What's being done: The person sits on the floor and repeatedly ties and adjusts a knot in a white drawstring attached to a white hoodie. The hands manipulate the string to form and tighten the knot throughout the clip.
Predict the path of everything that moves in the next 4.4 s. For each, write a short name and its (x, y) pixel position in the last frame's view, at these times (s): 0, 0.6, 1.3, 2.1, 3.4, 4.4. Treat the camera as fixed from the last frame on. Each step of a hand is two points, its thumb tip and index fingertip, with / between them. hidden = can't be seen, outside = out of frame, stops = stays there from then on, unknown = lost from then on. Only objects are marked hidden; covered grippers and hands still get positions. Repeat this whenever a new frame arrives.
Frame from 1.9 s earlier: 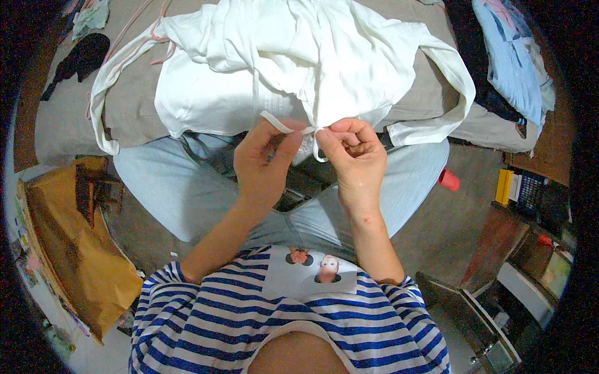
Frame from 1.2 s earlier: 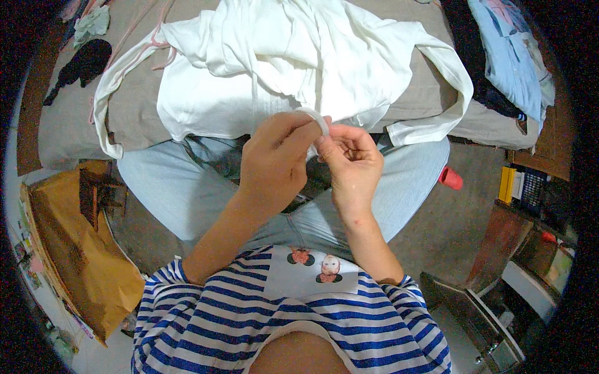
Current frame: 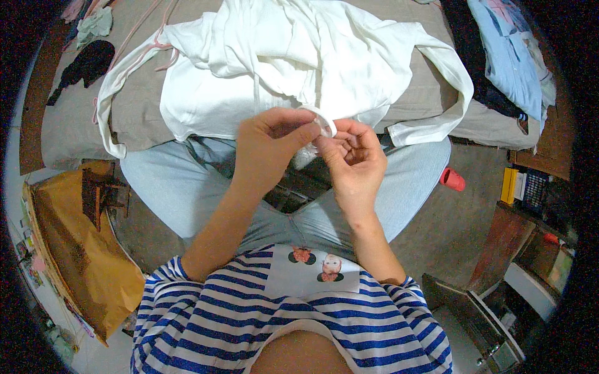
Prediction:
white hoodie drawstring: (323, 122) (319, 129) (313, 130) (311, 130) (321, 134) (319, 128)
left hand: (313, 129)/(311, 120) (312, 129)/(306, 120) (309, 128)/(296, 122) (306, 130)/(295, 125) (308, 130)/(294, 127) (314, 131)/(308, 120)
right hand: (324, 139)/(334, 125) (321, 140)/(322, 129) (323, 138)/(326, 131) (322, 140)/(327, 132) (434, 162)/(439, 146) (329, 130)/(325, 129)

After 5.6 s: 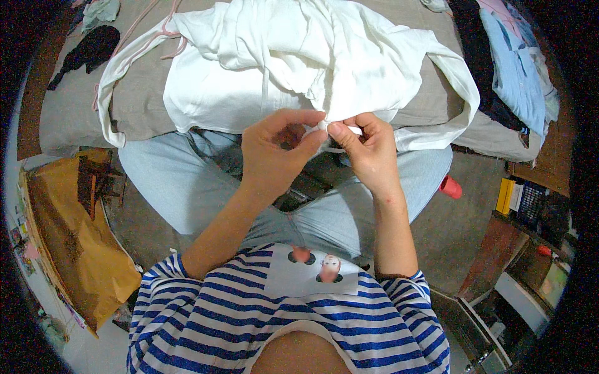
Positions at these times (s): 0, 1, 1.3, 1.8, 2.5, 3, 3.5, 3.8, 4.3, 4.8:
white hoodie drawstring: (324, 126) (331, 128) (335, 128) (334, 133) (334, 129) (340, 129) (339, 126) (338, 124) (334, 121) (335, 120)
left hand: (321, 136)/(315, 120) (327, 137)/(322, 122) (330, 136)/(325, 120) (328, 137)/(322, 118) (316, 131)/(325, 116) (329, 138)/(329, 118) (326, 135)/(327, 114) (323, 131)/(327, 115) (316, 124)/(323, 108) (267, 95)/(267, 81)
right hand: (331, 127)/(335, 128) (495, 278)/(483, 219) (500, 269)/(520, 232) (349, 143)/(351, 144) (343, 137)/(348, 140) (346, 137)/(355, 140) (346, 133)/(362, 142) (335, 136)/(342, 147) (338, 130)/(335, 119) (341, 132)/(337, 120)

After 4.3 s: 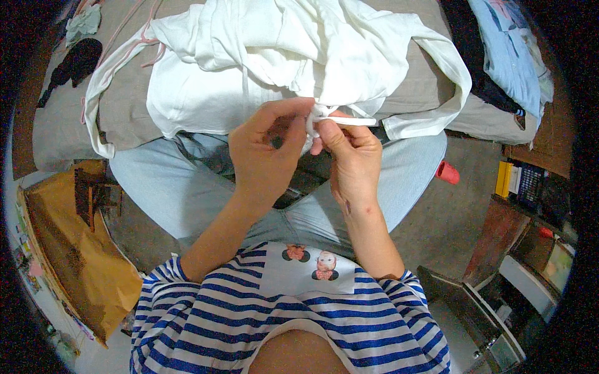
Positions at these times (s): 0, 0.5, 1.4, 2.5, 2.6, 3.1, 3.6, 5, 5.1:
white hoodie drawstring: (319, 115) (320, 113) (324, 117) (325, 120) (326, 120) (326, 119) (326, 119) (331, 115) (331, 116)
left hand: (300, 119)/(305, 102) (248, 94)/(246, 79) (298, 122)/(300, 110) (311, 127)/(311, 118) (311, 123)/(309, 117) (312, 126)/(308, 121) (314, 129)/(308, 129) (319, 119)/(318, 110) (318, 119)/(318, 110)
right hand: (324, 124)/(320, 113) (327, 125)/(323, 113) (336, 124)/(329, 112) (335, 126)/(328, 116) (336, 127)/(329, 117) (335, 129)/(331, 117) (334, 129)/(330, 117) (338, 120)/(328, 116) (338, 121)/(329, 115)

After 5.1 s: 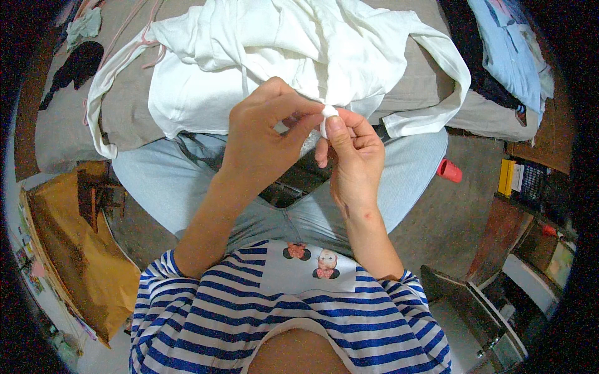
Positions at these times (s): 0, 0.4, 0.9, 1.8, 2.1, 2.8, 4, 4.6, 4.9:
white hoodie drawstring: (329, 113) (334, 114) (328, 113) (322, 110) (322, 109) (324, 106) (321, 101) (323, 106) (322, 109)
left hand: (316, 116)/(316, 108) (317, 119)/(317, 110) (281, 115)/(276, 118) (296, 119)/(304, 113) (305, 120)/(304, 116) (311, 119)/(298, 120) (315, 107)/(308, 113) (307, 105)/(304, 103) (304, 107)/(302, 101)
right hand: (336, 118)/(327, 113) (337, 117)/(331, 117) (332, 116)/(327, 114) (327, 117)/(323, 111) (328, 117)/(321, 110) (330, 116)/(328, 106) (324, 116)/(319, 108) (371, 127)/(371, 128) (424, 151)/(424, 153)

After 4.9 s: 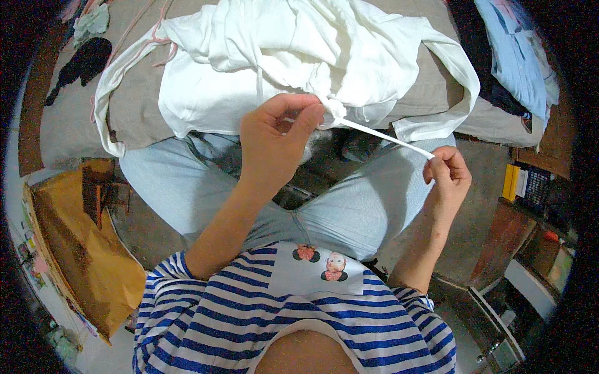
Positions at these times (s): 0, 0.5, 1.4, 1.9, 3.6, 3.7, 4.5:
left hand: (318, 110)/(316, 105) (322, 118)/(319, 102) (318, 116)/(318, 103) (321, 120)/(322, 123) (323, 123)/(321, 118) (323, 122)/(321, 117) (319, 119)/(321, 107)
right hand: (433, 156)/(433, 159) (400, 144)/(406, 128) (342, 121)/(332, 124) (344, 118)/(335, 121) (343, 112)/(336, 113) (344, 112)/(336, 113) (338, 118)/(334, 119)

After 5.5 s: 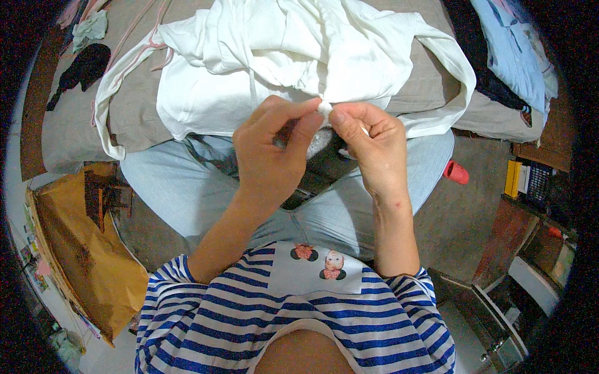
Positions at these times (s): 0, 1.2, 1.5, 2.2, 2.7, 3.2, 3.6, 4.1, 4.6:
white hoodie drawstring: (324, 109) (325, 111) (327, 111) (328, 116) (330, 116) (330, 112) (330, 113) (332, 113) (336, 116)
left hand: (313, 115)/(314, 105) (312, 106)/(315, 105) (316, 106)/(316, 104) (314, 105)/(317, 105) (321, 110)/(319, 105) (319, 110)/(315, 100) (322, 109)/(319, 102) (321, 117)/(325, 103) (324, 121)/(327, 107)
right hand: (335, 115)/(329, 115) (333, 120)/(332, 115) (334, 120)/(333, 115) (339, 124)/(338, 115) (342, 121)/(346, 114) (343, 116)/(343, 111) (338, 116)/(332, 114) (342, 109)/(338, 117) (345, 106)/(338, 115)

